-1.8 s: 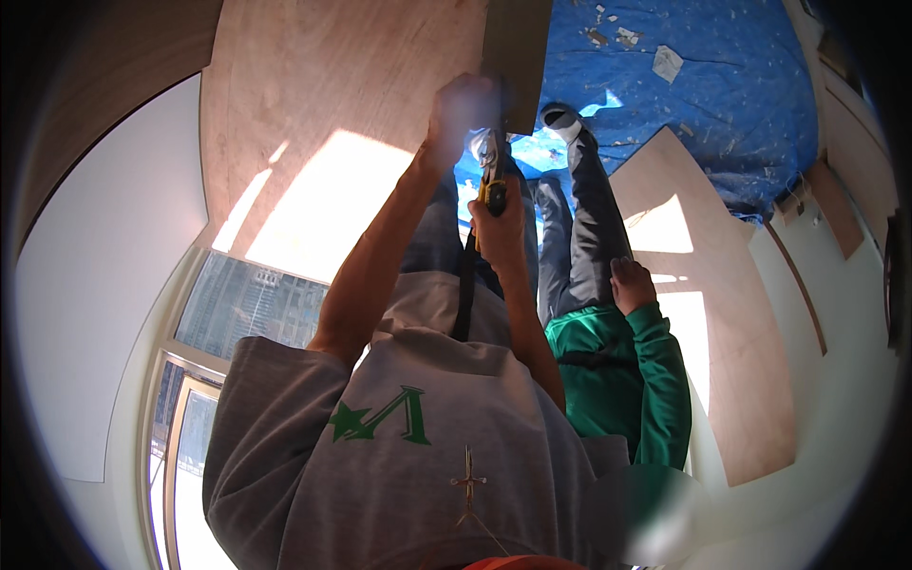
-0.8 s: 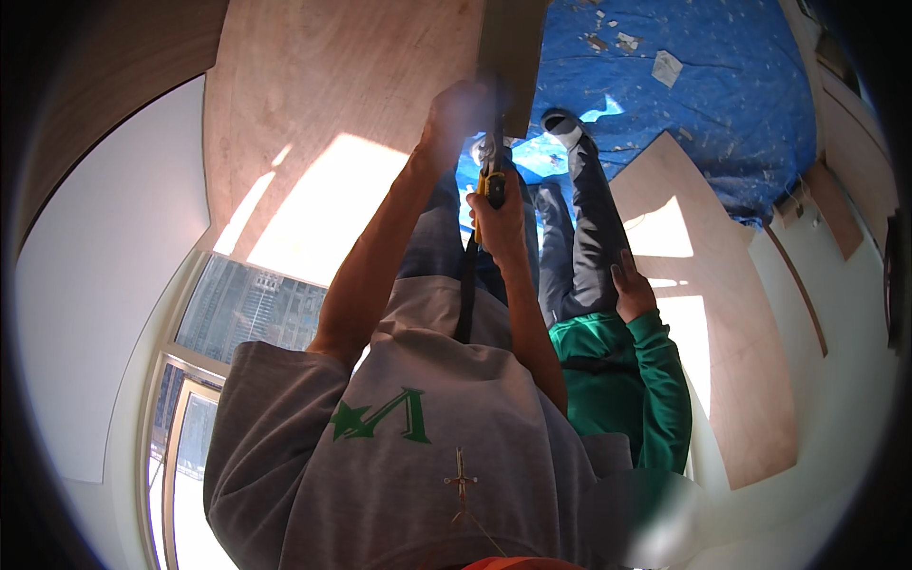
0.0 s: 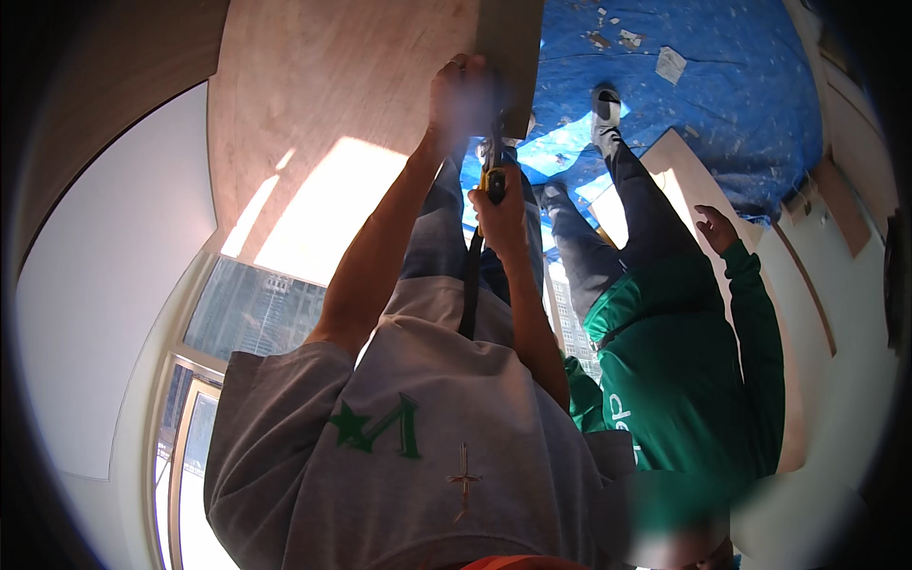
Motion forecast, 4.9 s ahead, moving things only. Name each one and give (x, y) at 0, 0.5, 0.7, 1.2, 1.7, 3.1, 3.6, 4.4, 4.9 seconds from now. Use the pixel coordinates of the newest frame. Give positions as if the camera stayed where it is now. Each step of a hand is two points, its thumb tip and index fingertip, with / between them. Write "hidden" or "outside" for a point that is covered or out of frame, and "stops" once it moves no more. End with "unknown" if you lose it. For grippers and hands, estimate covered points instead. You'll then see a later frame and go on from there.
yellow and black tin snips: (494, 155) (488, 149) (487, 149) (485, 146) (483, 141) (490, 123) (489, 116) (490, 113) (491, 107)
long gray laminate strip: (509, 63) (504, 61) (502, 60) (500, 61) (502, 66) (504, 58) (501, 49) (503, 46) (501, 37)
left hand: (487, 61)/(481, 66) (479, 58)/(483, 72) (476, 60)/(482, 76) (475, 61)/(480, 78) (477, 67)/(480, 74) (477, 74)/(481, 77) (477, 68)/(481, 73) (477, 66)/(484, 74) (468, 63)/(481, 73)
right hand: (472, 192)/(488, 176) (463, 188)/(478, 176) (463, 187)/(477, 176) (462, 184)/(473, 174) (457, 180)/(471, 168) (461, 166)/(474, 149) (460, 157)/(472, 141) (464, 152)/(477, 136) (459, 141)/(474, 125)

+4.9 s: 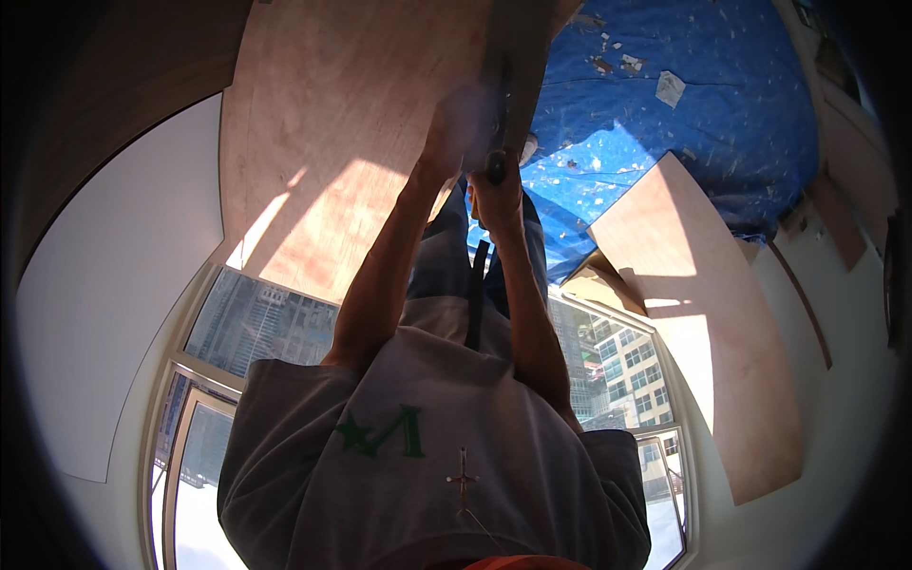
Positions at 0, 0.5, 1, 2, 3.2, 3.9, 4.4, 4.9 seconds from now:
yellow and black tin snips: (500, 135) (500, 128) (497, 126) (503, 115) (506, 98) (509, 92) (507, 57) (504, 85)
long gray laminate strip: (514, 68) (513, 61) (511, 60) (505, 51) (512, 35) (505, 33) (518, 32) (507, 39)
left hand: (482, 93)/(494, 103) (476, 95)/(487, 107) (474, 98)/(486, 108) (475, 94)/(488, 104) (478, 92)/(488, 108) (484, 24)/(477, 35) (494, 17)/(487, 26) (490, 21)/(483, 25)
right hand: (469, 168)/(484, 153) (465, 159)/(480, 140) (463, 156)/(478, 132) (480, 139)/(489, 125) (481, 125)/(494, 102) (482, 124)/(498, 104) (478, 118)/(474, 121) (474, 125)/(479, 117)

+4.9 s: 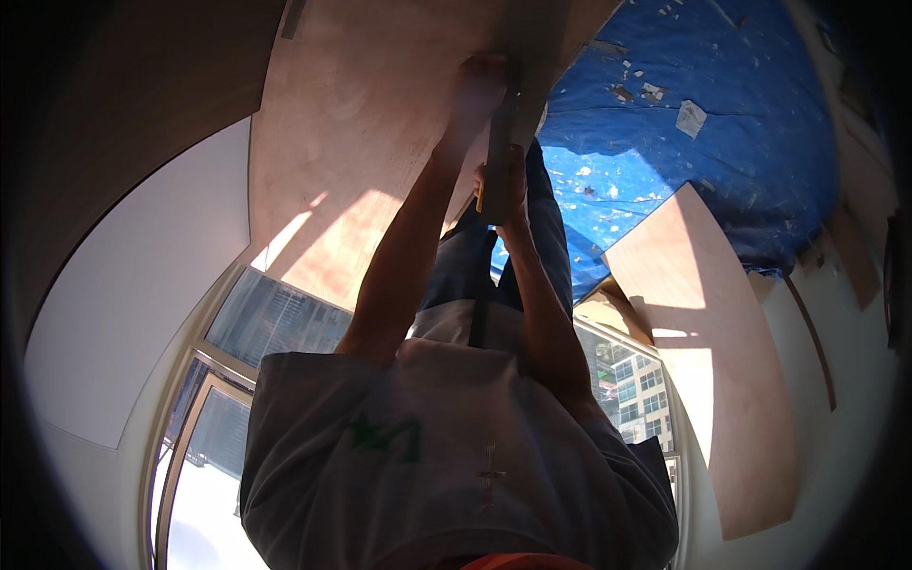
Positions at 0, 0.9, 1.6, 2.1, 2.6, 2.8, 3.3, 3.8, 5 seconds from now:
yellow and black tin snips: (510, 125) (513, 130) (513, 130) (516, 126) (519, 121) (519, 116) (519, 112) (518, 110) (520, 99)
left hand: (499, 60)/(494, 62) (501, 67)/(498, 64) (501, 63)/(499, 66) (501, 69)/(500, 70) (501, 65)/(504, 74) (501, 66)/(504, 77) stops
right hand: (480, 164)/(486, 155) (485, 161)/(501, 138) (487, 159)/(504, 135) (491, 152)/(504, 133) (497, 148)/(509, 132) (497, 142)/(509, 130) (501, 143)/(509, 124) (497, 136)/(506, 123) (494, 126)/(507, 105)

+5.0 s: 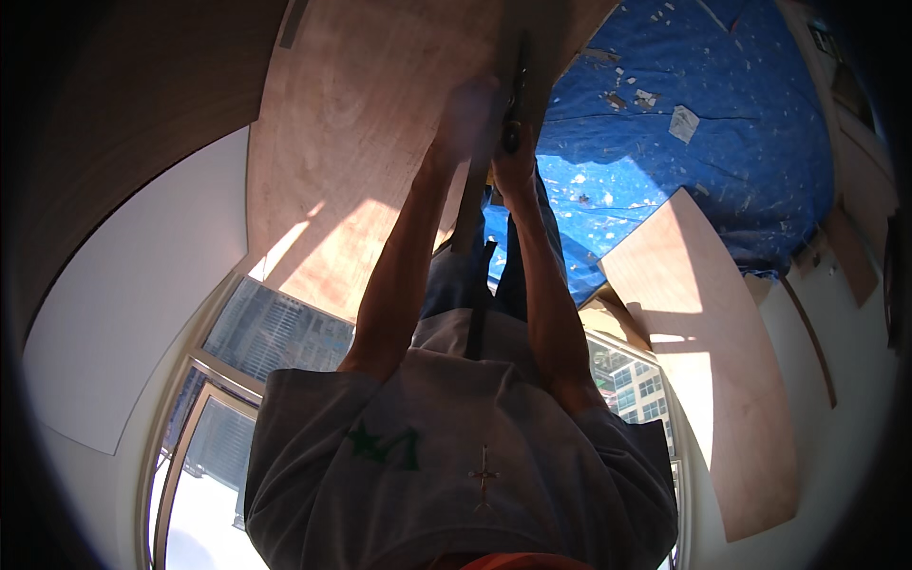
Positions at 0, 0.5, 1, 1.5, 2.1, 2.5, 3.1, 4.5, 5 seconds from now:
yellow and black tin snips: (514, 108) (516, 102) (517, 97) (516, 94) (515, 89) (516, 86) (512, 79) stops
long gray laminate strip: (507, 74) (507, 69) (506, 68) (506, 60) (505, 60) (507, 53) (508, 44) (500, 41) (504, 37)
left hand: (495, 87)/(497, 93) (493, 87)/(499, 96) (484, 83)/(495, 92) (488, 83)/(498, 94) (484, 85)/(491, 101) (484, 86)/(492, 103) (483, 87)/(493, 102) (474, 89)/(483, 106) (476, 97)/(484, 112)
right hand: (489, 135)/(502, 114) (490, 128)/(504, 111) (491, 121)/(503, 107) (487, 118)/(504, 95) (489, 115)/(501, 92) (492, 114)/(504, 88) (490, 105)/(501, 86) (484, 96)/(494, 83) (483, 98)/(493, 85)

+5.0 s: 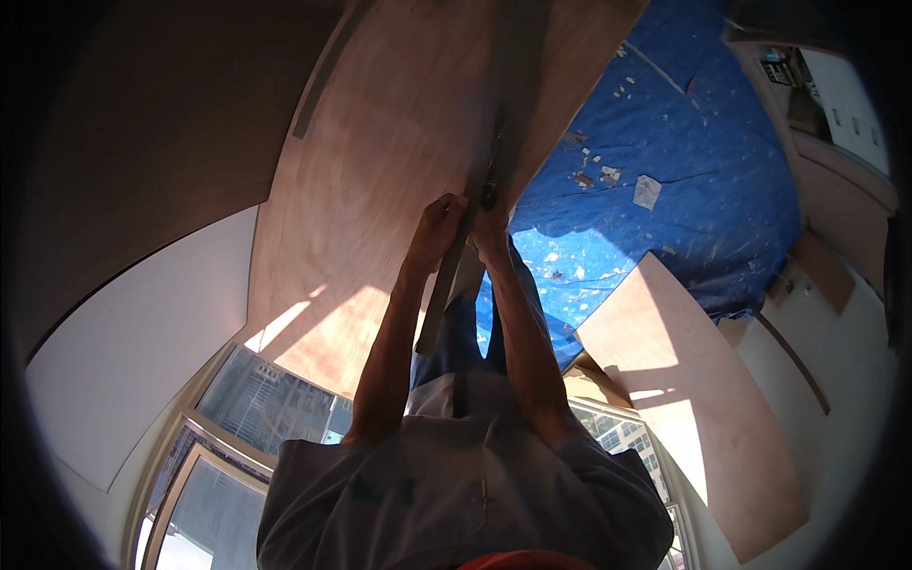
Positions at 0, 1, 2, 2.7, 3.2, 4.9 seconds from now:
yellow and black tin snips: (493, 171) (493, 166) (492, 163) (493, 150) stops
left hand: (462, 199)/(469, 210) (462, 201)/(470, 215) (458, 204)/(464, 218) (456, 204)/(463, 218) (455, 205)/(463, 221) (448, 213)/(456, 227)
right hand: (467, 196)/(475, 183) (468, 190)/(475, 179) (467, 185)/(473, 177) (468, 177)/(474, 170) (468, 172)/(474, 166) (466, 160)/(467, 160)

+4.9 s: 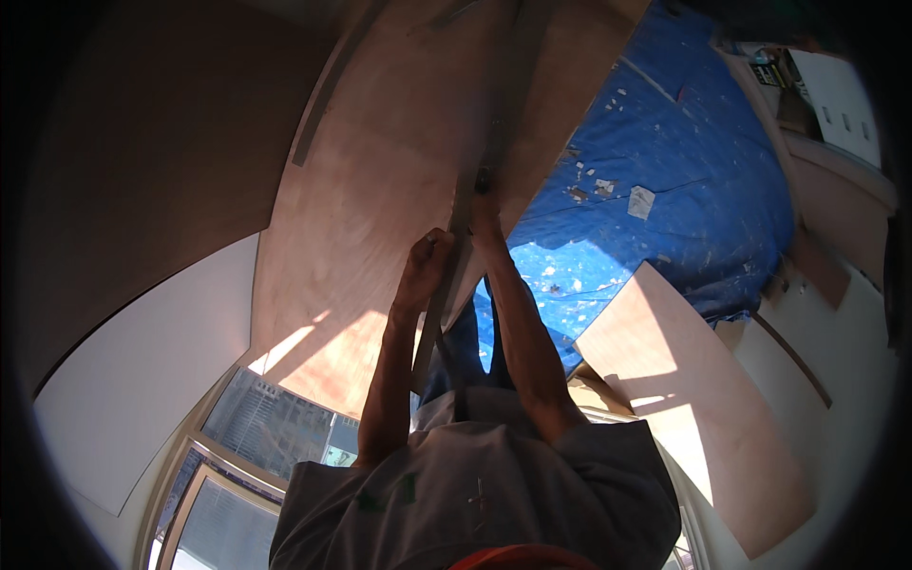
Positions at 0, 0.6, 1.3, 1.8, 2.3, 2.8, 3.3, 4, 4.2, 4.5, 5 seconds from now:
yellow and black tin snips: (487, 162) (484, 148) (488, 136) (488, 133) hidden hidden hidden hidden hidden hidden (492, 106)
right hand: (463, 180)/(465, 179) (462, 171)/(462, 169) (464, 165)/(466, 163) (466, 160)/(467, 158) unknown

